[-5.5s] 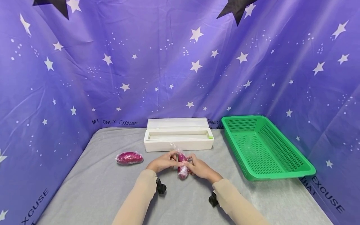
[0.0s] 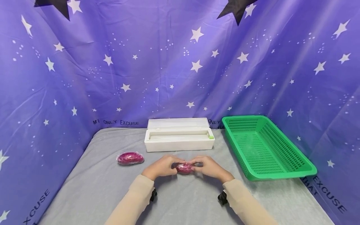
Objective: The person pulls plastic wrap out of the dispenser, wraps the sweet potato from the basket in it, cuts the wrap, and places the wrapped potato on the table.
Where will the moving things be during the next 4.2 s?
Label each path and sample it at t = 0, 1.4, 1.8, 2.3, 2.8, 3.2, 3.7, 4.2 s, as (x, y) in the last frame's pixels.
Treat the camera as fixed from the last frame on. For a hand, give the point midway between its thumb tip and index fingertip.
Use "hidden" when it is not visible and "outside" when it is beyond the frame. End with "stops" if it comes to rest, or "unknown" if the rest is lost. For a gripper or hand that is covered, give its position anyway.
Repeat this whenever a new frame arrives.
plastic-wrapped purple sweet potato: (184, 168) (181, 164) (176, 162) (162, 162) (145, 165) (131, 167) (125, 169) hidden
left hand: (183, 167) (180, 162) (172, 158) (157, 161) (137, 166) (123, 168) (116, 170) unknown
right hand: (192, 167) (190, 167) (185, 164) (172, 166) (156, 168) (144, 168) (138, 171) unknown

